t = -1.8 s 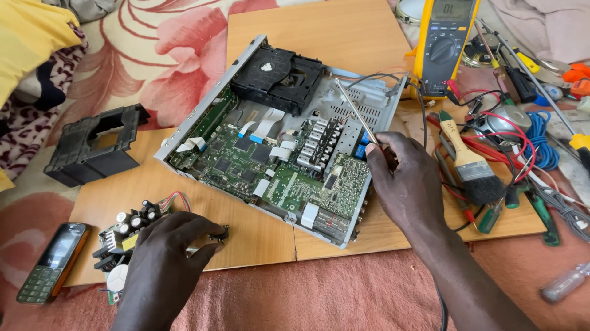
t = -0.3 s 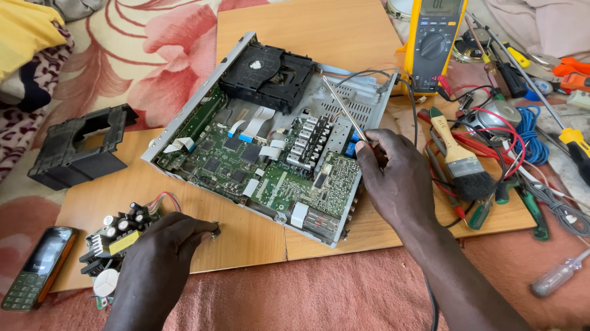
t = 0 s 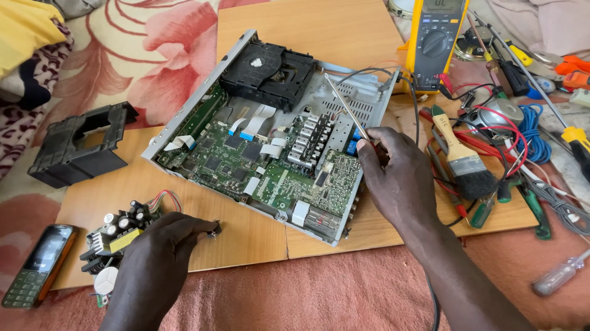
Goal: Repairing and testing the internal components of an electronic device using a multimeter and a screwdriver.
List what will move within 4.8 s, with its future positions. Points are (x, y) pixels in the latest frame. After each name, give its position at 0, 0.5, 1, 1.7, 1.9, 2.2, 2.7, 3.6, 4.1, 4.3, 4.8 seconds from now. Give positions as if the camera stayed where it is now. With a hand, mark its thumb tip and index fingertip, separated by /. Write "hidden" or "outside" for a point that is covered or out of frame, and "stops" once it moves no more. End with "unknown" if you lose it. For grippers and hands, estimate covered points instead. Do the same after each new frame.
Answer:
red-handled screwdriver: (367, 140) (366, 138) (368, 140) (317, 172) (320, 178) (323, 182) (340, 138) (377, 133) (380, 126) (368, 124) (287, 111)
tiny metal screw: hidden hidden hidden hidden hidden hidden hidden (279, 172) (287, 178) (287, 192) (282, 189)
left hand: (195, 237)/(213, 227) (215, 234)/(217, 236) (205, 227)/(206, 232) (186, 184)/(189, 184) (191, 180)/(194, 175) (214, 180)/(211, 171) (231, 173)/(231, 170) (270, 178)/(270, 173) (241, 164)/(256, 181) (244, 181)/(240, 184) (272, 197)/(261, 188)
right hand: (364, 144)/(365, 134) (364, 144)/(365, 133) (363, 144)/(366, 132) (333, 185)/(326, 163) (341, 185)/(327, 173) (342, 190)/(332, 176) (368, 132)/(369, 116) (347, 145)/(345, 139) (352, 141)/(345, 132) (337, 150)/(326, 130) (280, 146)/(259, 131)

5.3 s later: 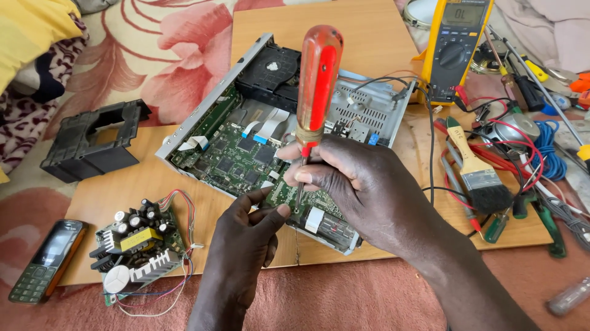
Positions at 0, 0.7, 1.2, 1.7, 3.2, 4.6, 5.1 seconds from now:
red-handled screwdriver: (309, 133) (289, 150) (290, 142) (275, 150) (288, 124) (297, 116) (294, 124)
left hand: (286, 207)/(276, 191) (285, 209)/(280, 193) (285, 208)/(277, 191) (285, 206)/(274, 195) (283, 213)/(258, 172) (285, 210)/(264, 186) (283, 210)/(260, 182)
right hand: (300, 169)/(282, 157) (277, 192)/(290, 179) (277, 194)/(277, 182) (273, 192)/(296, 186) (250, 146)/(249, 45) (246, 149)/(258, 54) (249, 150)/(264, 56)

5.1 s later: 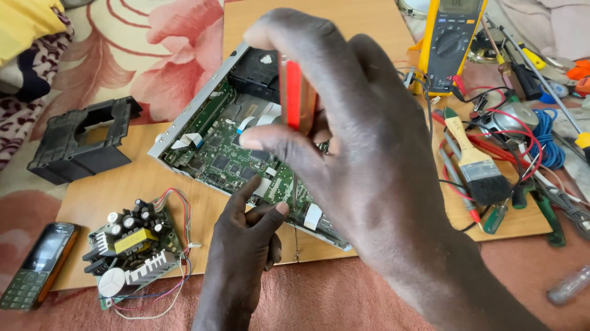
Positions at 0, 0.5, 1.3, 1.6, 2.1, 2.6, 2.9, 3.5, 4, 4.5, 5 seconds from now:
red-handled screwdriver: (296, 115) (288, 122) (292, 114) (297, 110) (461, 5) (427, 166) (412, 164) (405, 161) stops
left hand: (284, 205)/(259, 178) (285, 203)/(257, 180) (284, 204)/(258, 180) (284, 203)/(257, 180) (232, 187)/(234, 184) (252, 177)/(256, 180) (262, 192)/(264, 176) (253, 170)/(283, 142) (252, 172)/(275, 134) (259, 171)/(280, 158) (257, 172)/(283, 153)
right hand: (248, 144)/(263, 41) (281, 140)/(303, 48) (274, 148)/(244, 48) (296, 155)/(263, 49) outside/(435, 13) (398, 158)/(421, 147) (394, 158)/(401, 139) (381, 150)/(394, 139) (380, 150)/(384, 150) (379, 152)/(388, 147) (379, 151)/(388, 144)

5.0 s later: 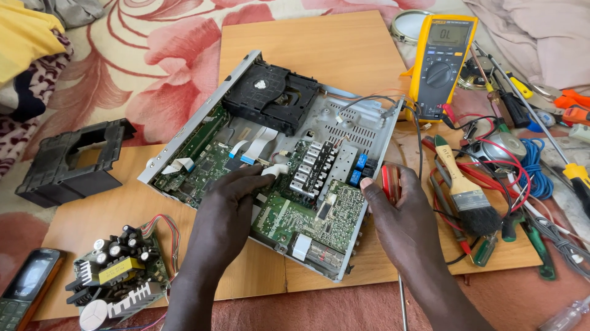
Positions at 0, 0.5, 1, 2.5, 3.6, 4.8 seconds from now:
red-handled screwdriver: (391, 188) (390, 190) (395, 188) (386, 187) (356, 203) (356, 196)
open DVD player chassis: (274, 161) (274, 161) (274, 161) (274, 161) (261, 167) (269, 152)
small black plastic part: hidden hidden (210, 269) (96, 215) (98, 222) (98, 222)
left hand: (245, 197)/(272, 178) (243, 201)/(264, 149) (214, 188)/(224, 164) (104, 217)/(96, 210) (190, 191)/(159, 205) (184, 210)/(168, 208)
right hand: (366, 181)/(377, 171) (367, 181)/(375, 176) (374, 181)/(392, 178) (369, 173)/(384, 203) (336, 201)/(335, 210) (336, 189)/(355, 183)

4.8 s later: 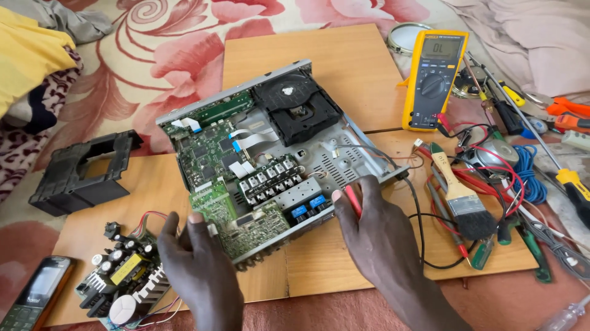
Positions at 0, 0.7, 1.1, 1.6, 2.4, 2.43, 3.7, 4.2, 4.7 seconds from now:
red-handled screwdriver: (355, 202) (310, 251) (383, 190) (417, 172) (396, 174) stops
left hand: (192, 218)/(175, 216) (142, 191)/(143, 190) (165, 193)/(172, 192) (184, 192)/(184, 190) (199, 196)/(200, 194) stops
right hand: (337, 196)/(355, 190) (292, 247)/(313, 226) (383, 190)/(361, 204) (398, 177)/(421, 147) (357, 174)/(347, 162) (348, 183)/(337, 170) (315, 200)/(309, 178) (315, 209)/(303, 206) (324, 202)/(317, 193)

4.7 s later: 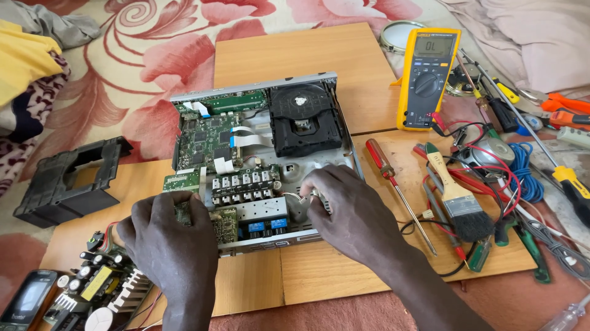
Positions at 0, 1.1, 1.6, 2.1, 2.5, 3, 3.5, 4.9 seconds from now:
left hand: (189, 202)/(189, 200) (186, 221)/(212, 211) (182, 220)/(208, 204) (194, 214)/(217, 213) (195, 213)/(215, 213) (195, 215)/(215, 212) (195, 215)/(214, 212) (158, 190)/(155, 200)
right hand: (317, 205)/(309, 197) (310, 206)/(305, 195) (309, 205)/(305, 195) (324, 194)/(307, 181) (352, 157)/(343, 148) (371, 142)/(359, 141) (350, 189)/(343, 176) (357, 169)/(358, 173)

